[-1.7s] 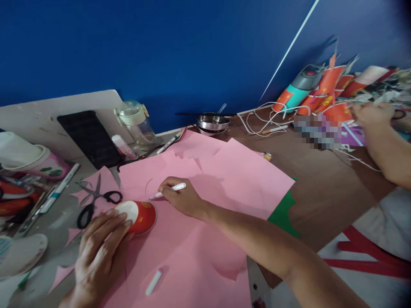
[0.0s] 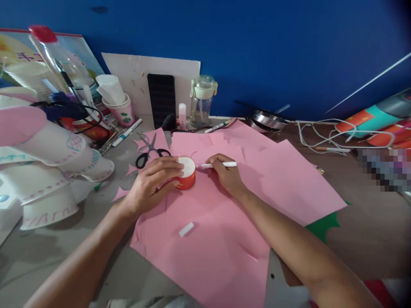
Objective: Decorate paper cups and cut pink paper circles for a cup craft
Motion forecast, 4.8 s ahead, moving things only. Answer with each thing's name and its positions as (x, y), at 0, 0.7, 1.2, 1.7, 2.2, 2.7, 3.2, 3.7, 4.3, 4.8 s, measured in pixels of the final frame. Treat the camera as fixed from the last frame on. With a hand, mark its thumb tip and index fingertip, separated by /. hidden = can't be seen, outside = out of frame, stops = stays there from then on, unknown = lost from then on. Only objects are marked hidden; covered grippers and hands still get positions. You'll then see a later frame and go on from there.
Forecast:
red paper cup: (185, 173) (186, 173) (185, 173) (185, 172) (185, 172) (182, 173) stops
white marker pen: (218, 165) (217, 164) (213, 164) (216, 165) (214, 174) (208, 189) (188, 215) (189, 218) (226, 188) (205, 136)
left hand: (176, 179)/(185, 174) (173, 175)/(184, 174) (173, 175)/(182, 174) (171, 175)/(184, 173) (170, 175)/(183, 174) (170, 176)/(184, 175) (166, 176)/(182, 175) (166, 176)/(181, 175) (169, 178)/(181, 176) (172, 181)/(180, 175)
right hand: (211, 160)/(208, 166) (211, 160)/(207, 165) (207, 160)/(204, 164) (209, 164)/(206, 167) (207, 174)/(208, 181) (200, 189)/(195, 192) (176, 212)/(171, 209) (179, 213)/(177, 211) (216, 188)/(212, 181) (197, 137)/(198, 141)

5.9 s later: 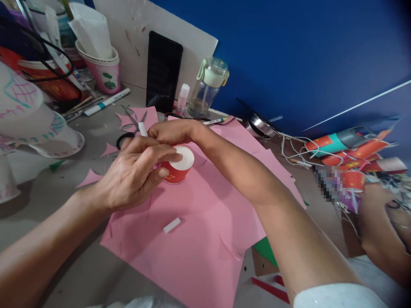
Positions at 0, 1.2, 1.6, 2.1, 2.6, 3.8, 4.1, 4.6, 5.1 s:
red paper cup: (177, 164) (176, 165) (180, 151) (106, 105) (89, 113) stops
white marker pen: hidden (220, 132) (200, 137) (111, 72) (129, 95) (172, 224) (189, 164) (163, 150) (163, 172)
white marker cap: (172, 225) (172, 225) (172, 225) (172, 225) (172, 225) (165, 224) (171, 163) (147, 150) (129, 139)
left hand: (166, 168)/(176, 154) (163, 168)/(175, 150) (129, 148)/(134, 125) (144, 150)/(151, 150) (147, 155)/(154, 155) (142, 151)/(148, 156) (143, 150)/(149, 150) (143, 147)/(147, 145) (126, 132)/(129, 135)

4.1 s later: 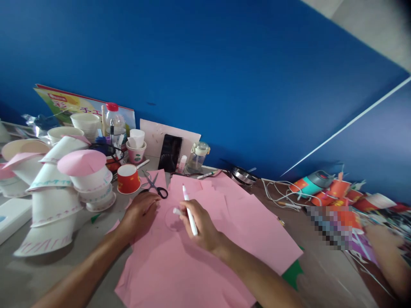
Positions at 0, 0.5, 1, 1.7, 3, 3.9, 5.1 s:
white marker pen: (189, 210) (172, 201) (173, 215) (175, 213) (172, 221) (161, 207) (158, 182)
white marker cap: (177, 211) (160, 202) (150, 194) (154, 199) (157, 210) (149, 201) (147, 179)
pink paper piece with circular cutouts: (177, 217) (177, 217) (177, 217) (177, 217) (177, 217) (177, 217) (172, 210)
left hand: (158, 202)/(162, 201) (159, 200)/(161, 198) (152, 191)/(152, 192) (154, 199)/(160, 196) (151, 211)/(162, 205) (144, 201)/(152, 192) (170, 210)/(168, 204)
right hand: (184, 219)/(176, 206) (167, 208)/(164, 193) (165, 227)/(160, 212) (174, 224)/(162, 210) (166, 219)/(154, 217) (166, 213)/(163, 192) (184, 198)/(179, 192)

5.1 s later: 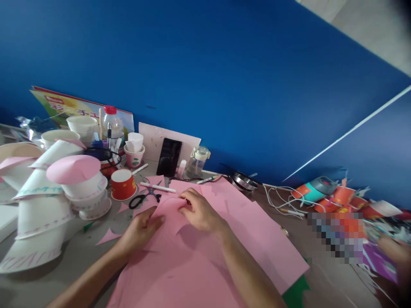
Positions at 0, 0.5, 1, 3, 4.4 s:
black-handled scissors: (147, 194) (151, 195) hidden hidden (192, 186)
pink paper piece with circular cutouts: (169, 219) (125, 193) (149, 198) (162, 207) (160, 232)
left hand: (167, 218)/(166, 212) (133, 195)/(132, 191) (144, 200)/(149, 193) (150, 204)/(155, 198) (162, 220)/(169, 206)
right hand: (182, 206)/(177, 200) (167, 199)/(166, 202) (174, 203)/(171, 200) unknown

